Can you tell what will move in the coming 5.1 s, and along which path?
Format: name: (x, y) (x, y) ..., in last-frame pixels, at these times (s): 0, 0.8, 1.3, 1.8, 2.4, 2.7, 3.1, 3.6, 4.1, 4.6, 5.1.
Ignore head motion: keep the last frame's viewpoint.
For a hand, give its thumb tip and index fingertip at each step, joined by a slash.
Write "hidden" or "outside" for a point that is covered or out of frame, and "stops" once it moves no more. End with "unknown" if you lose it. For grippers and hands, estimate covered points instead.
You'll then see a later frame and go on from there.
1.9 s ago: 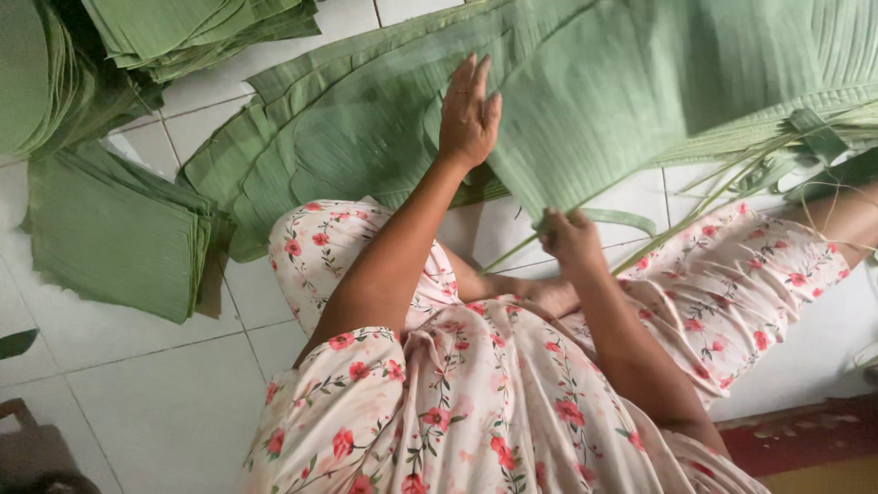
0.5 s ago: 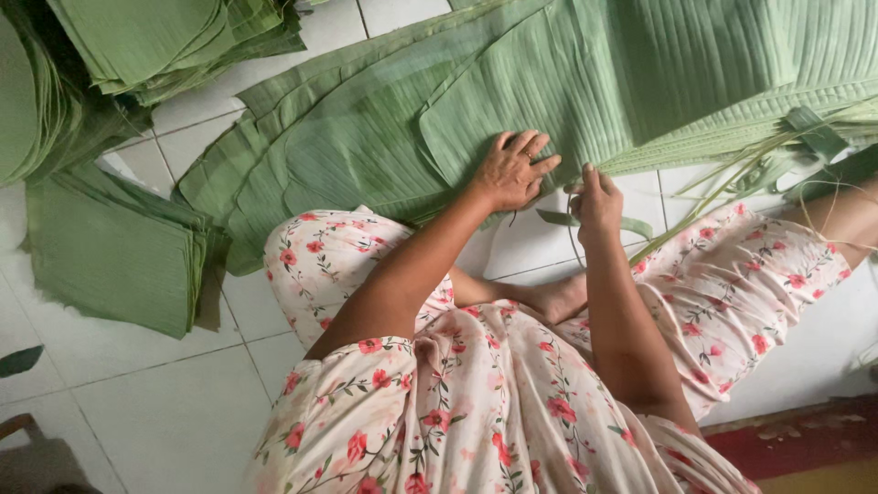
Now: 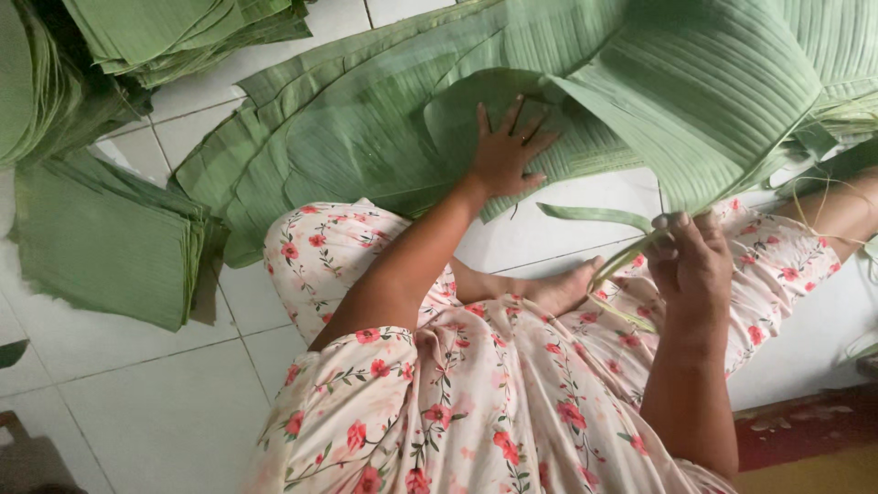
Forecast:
large banana leaf sheet: (693, 96) (610, 94) (602, 95) (611, 83) (670, 103) (587, 94) (579, 91) (588, 80) (645, 61) (535, 118) (506, 95)
left hand: (537, 178)/(552, 133) (522, 112)/(527, 70) (525, 154)/(536, 114) (540, 170)/(558, 147) (542, 134)/(540, 92) (495, 79)/(479, 36) (513, 138)/(520, 97) (532, 160)/(550, 136) (540, 163)/(556, 125) (484, 70)/(461, 26) (519, 146)/(525, 106)
right hand: (678, 216)/(676, 214) (487, 226)/(484, 231) (649, 259)/(642, 259) (584, 165)/(581, 175) (598, 235)/(593, 239) (488, 222)/(483, 232) (582, 255)/(575, 244) (620, 138)/(618, 131) (670, 176)/(673, 169) (505, 228)/(499, 231) (609, 254)/(603, 251)

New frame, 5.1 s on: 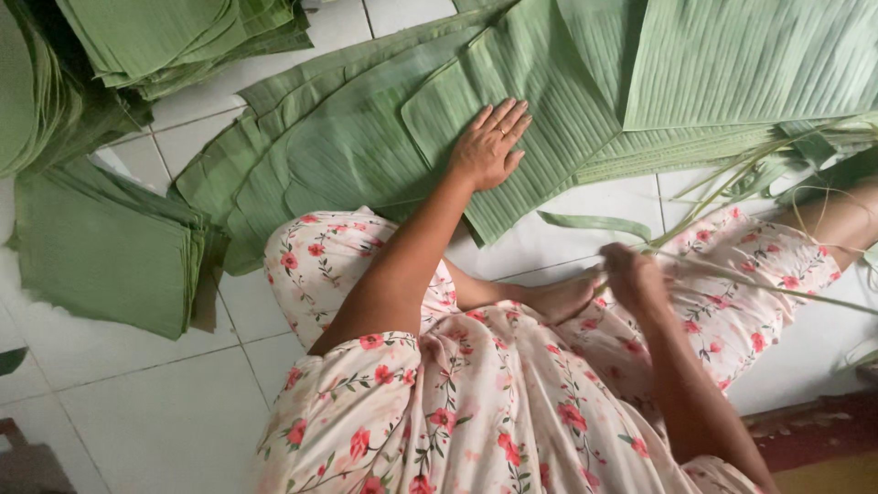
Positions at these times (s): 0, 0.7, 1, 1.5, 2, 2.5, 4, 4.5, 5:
rectangular banana leaf sheet: (755, 62) (755, 62) (715, 95) (682, 92) (658, 108) (563, 102) (559, 96) (571, 179) (513, 160)
narrow banana leaf strip: hidden hidden hidden (509, 133) (366, 98) (370, 112) stops
left hand: (520, 153)/(526, 114) (533, 169)/(544, 146) (536, 168)/(526, 100) (498, 87)/(494, 86) (352, 73)/(302, 48) (514, 149)/(527, 110) (547, 172)/(564, 145) (526, 110)/(522, 61) (530, 154)/(536, 113)
right hand: (610, 261)/(603, 258) (588, 158)/(586, 164) (679, 211)/(683, 185) (559, 222)/(552, 220) (571, 191)/(566, 196) (520, 220)/(510, 224) (588, 159)/(586, 164) (584, 272)/(582, 275) (554, 257)/(546, 255)

